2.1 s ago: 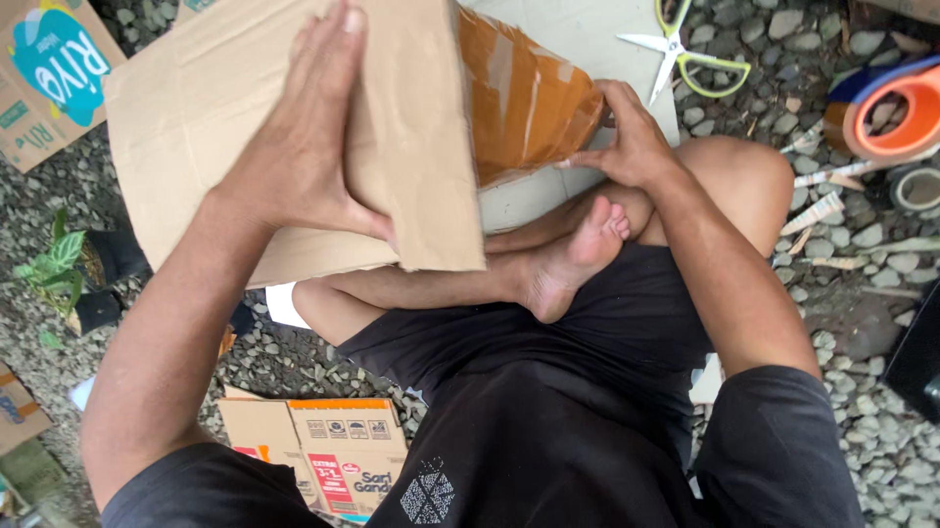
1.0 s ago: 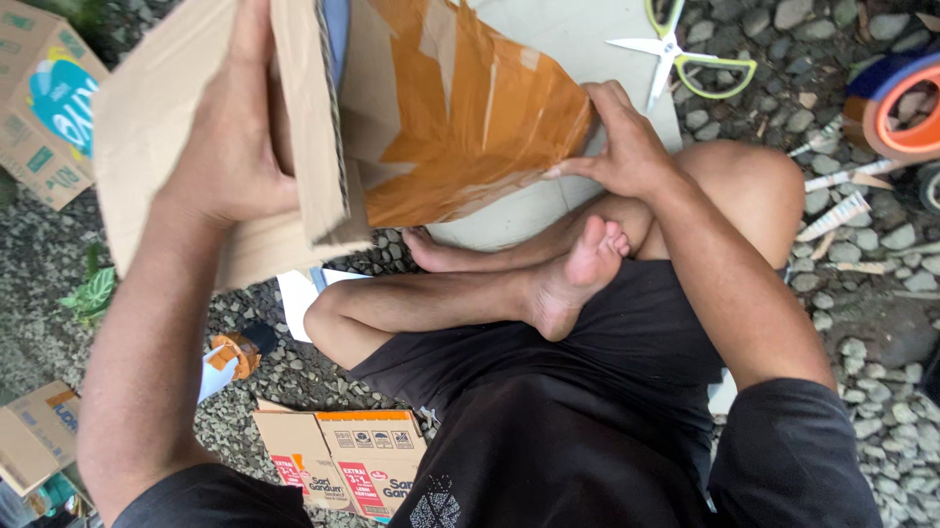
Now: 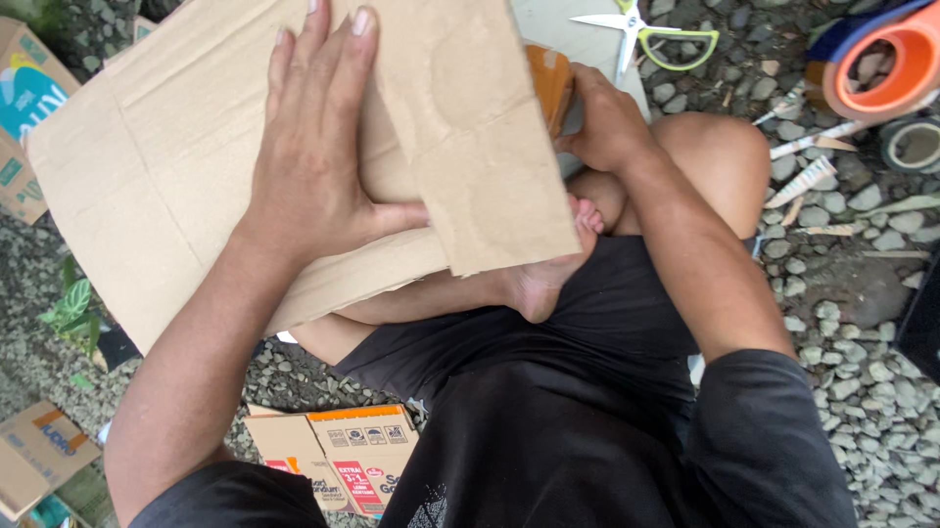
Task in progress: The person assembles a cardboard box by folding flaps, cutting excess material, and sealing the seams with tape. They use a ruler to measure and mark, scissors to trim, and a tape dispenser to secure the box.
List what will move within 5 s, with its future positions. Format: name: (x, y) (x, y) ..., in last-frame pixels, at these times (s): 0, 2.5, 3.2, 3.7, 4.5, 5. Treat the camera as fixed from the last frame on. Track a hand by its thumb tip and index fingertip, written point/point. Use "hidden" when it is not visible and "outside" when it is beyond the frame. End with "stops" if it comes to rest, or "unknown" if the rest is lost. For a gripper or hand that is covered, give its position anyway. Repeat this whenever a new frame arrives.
plain brown cardboard sheet: (286, 154) (309, 175) (252, 149) (237, 145) (258, 164) (244, 162)
cardboard package wrapped in brown tape: (549, 85) (446, 107) stops
green-handled scissors: (637, 25) (637, 25) (665, 4) (653, 293) (547, 296) (538, 264)
left hand: (439, 230)/(355, 38) (377, 231)/(302, 95) (446, 203)/outside (413, 128)/outside (427, 148)/(361, 0) (419, 141)/outside
right hand: (553, 148)/(564, 67) (707, 97)/(705, 80) (697, 15)/outside (602, 340)/(661, 298) (505, 338)/(556, 344) (495, 302)/(552, 317)

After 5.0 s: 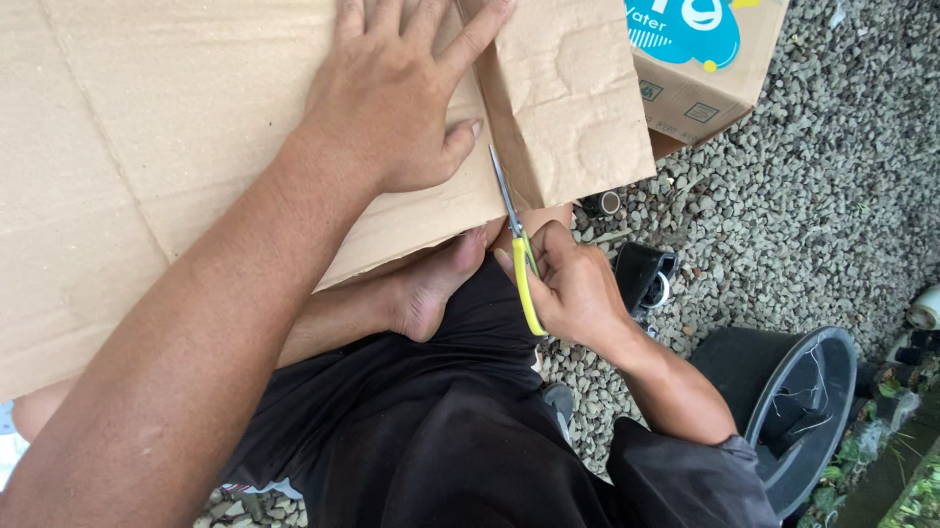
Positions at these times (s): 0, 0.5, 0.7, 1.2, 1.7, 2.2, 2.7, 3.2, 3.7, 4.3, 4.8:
plain brown cardboard sheet: (250, 117) (251, 104) (239, 98) (306, 72) (375, 48) (380, 46) outside outside outside (397, 10) (406, 2)
cardboard package wrapped in brown tape: (355, 135) (355, 135) (355, 135) (355, 135) (355, 135) (362, 133) (394, 124) (427, 116) (416, 128) hidden hidden
green-handled scissors: (517, 235) (512, 224) (511, 234) (559, 113) (484, 105) stops
left hand: (466, 134)/outside (467, 134)/outside (465, 143)/(505, 4) (464, 142)/outside (405, 170)/(448, 26) (410, 160)/(449, 20) (488, 148)/(567, 47) (415, 73)/outside (332, 70)/(453, 55) (367, 90)/(461, 77) (322, 93)/(463, 34)
right hand: (501, 259)/(536, 266) (494, 241)/(523, 255) (503, 263)/(517, 272) (529, 150)/(548, 125) (458, 143)/(464, 37) (442, 178)/(438, 24) (463, 173)/(501, 64) (397, 146)/(493, 80) (326, 180)/(425, 137) (500, 65)/outside (493, 53)/outside

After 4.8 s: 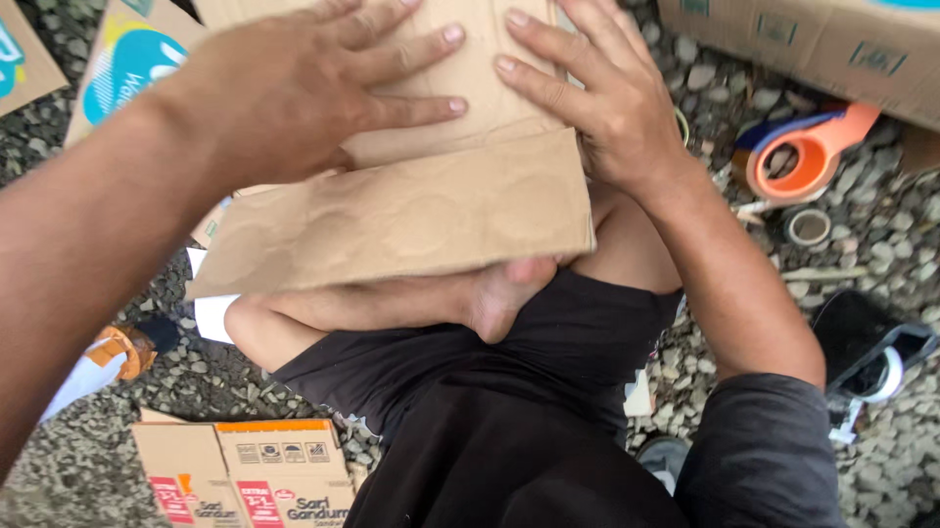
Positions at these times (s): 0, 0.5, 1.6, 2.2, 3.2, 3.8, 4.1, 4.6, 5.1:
plain brown cardboard sheet: (411, 88) (393, 186) (426, 101) (404, 95) (412, 98) (384, 99) (389, 94) (405, 127) (409, 136)
green-handled scissors: (642, 115) (642, 115) (642, 115) (642, 115) (642, 115) (642, 115) (642, 115) (669, 123) (634, 156)
left hand: (347, 172)/(476, 106) (326, 188)/(421, 139) (337, 141)/(429, 130) (313, 113)/(426, 122) (315, 129)/(445, 121) (345, 160)/(408, 139) (347, 156)/(417, 141) (356, 156)/(433, 133) (360, 160)/(437, 136)

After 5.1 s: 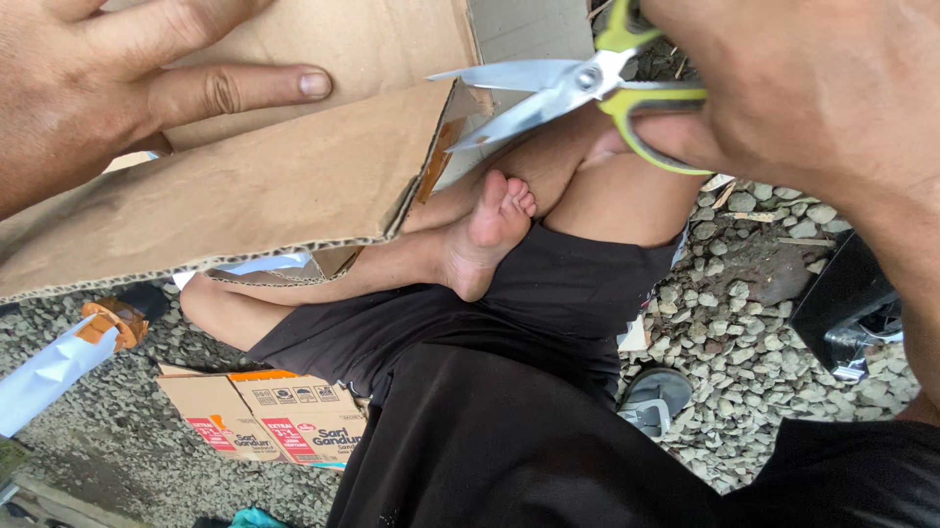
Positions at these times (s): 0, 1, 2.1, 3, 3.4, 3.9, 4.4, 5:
plain brown cardboard sheet: (279, 81) (280, 99) (282, 82) (291, 93) (279, 90) (294, 72) outside outside
green-handled scissors: (602, 79) (544, 94) (536, 125) (517, 94) (513, 97) outside outside (638, 35)
left hand: (222, 126)/(317, 77) (222, 115)/(310, 59) (230, 85)/(297, 22) (212, 95)/(296, 24) (243, 105)/(299, 16) (223, 51)/outside (210, 1)/(349, 13) (220, 25)/(358, 1)
right hand: (625, 145)/(663, 19) (623, 110)/(652, 25) (599, 151)/(626, 82) (559, 110)/(607, 53) (566, 51)/(600, 58) (685, 58)/(766, 12) outside (498, 62)/(520, 50)

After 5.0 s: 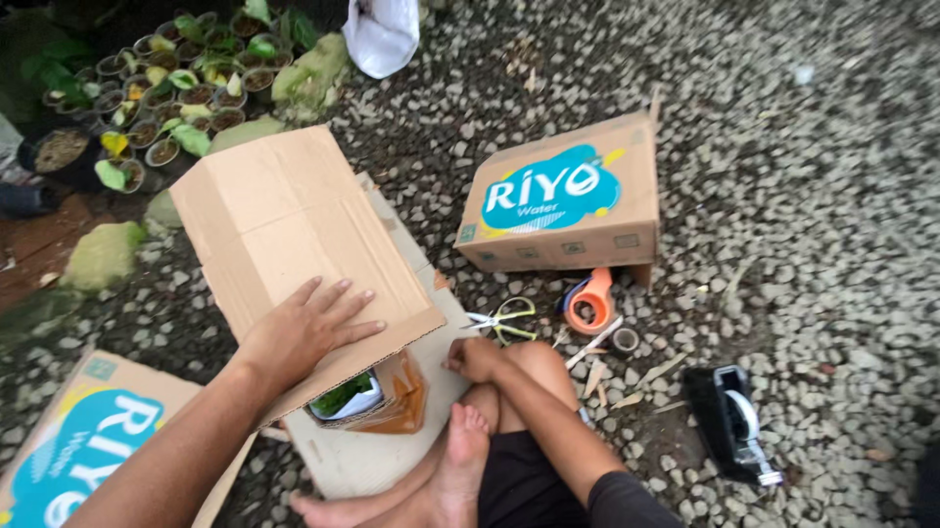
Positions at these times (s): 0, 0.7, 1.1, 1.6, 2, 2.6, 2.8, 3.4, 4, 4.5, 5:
plain brown cardboard sheet: (294, 257) (297, 261) (294, 263) (297, 269) (292, 266) (313, 290) (312, 294) (295, 262) stops
left hand: (335, 340)/(387, 321) (327, 348)/(380, 330) (327, 348)/(381, 331) (326, 357)/(380, 333) (329, 353)/(383, 330) (314, 369)/(378, 336) (318, 368)/(380, 334) (327, 364)/(382, 333) stops
right hand: (440, 365)/(449, 359) (445, 382)/(455, 373) (447, 364)/(455, 359) (648, 106)/(698, 65) (510, 303)/(517, 298) (534, 288)/(546, 298) (550, 277)/(559, 287) (495, 345)/(511, 350) stops

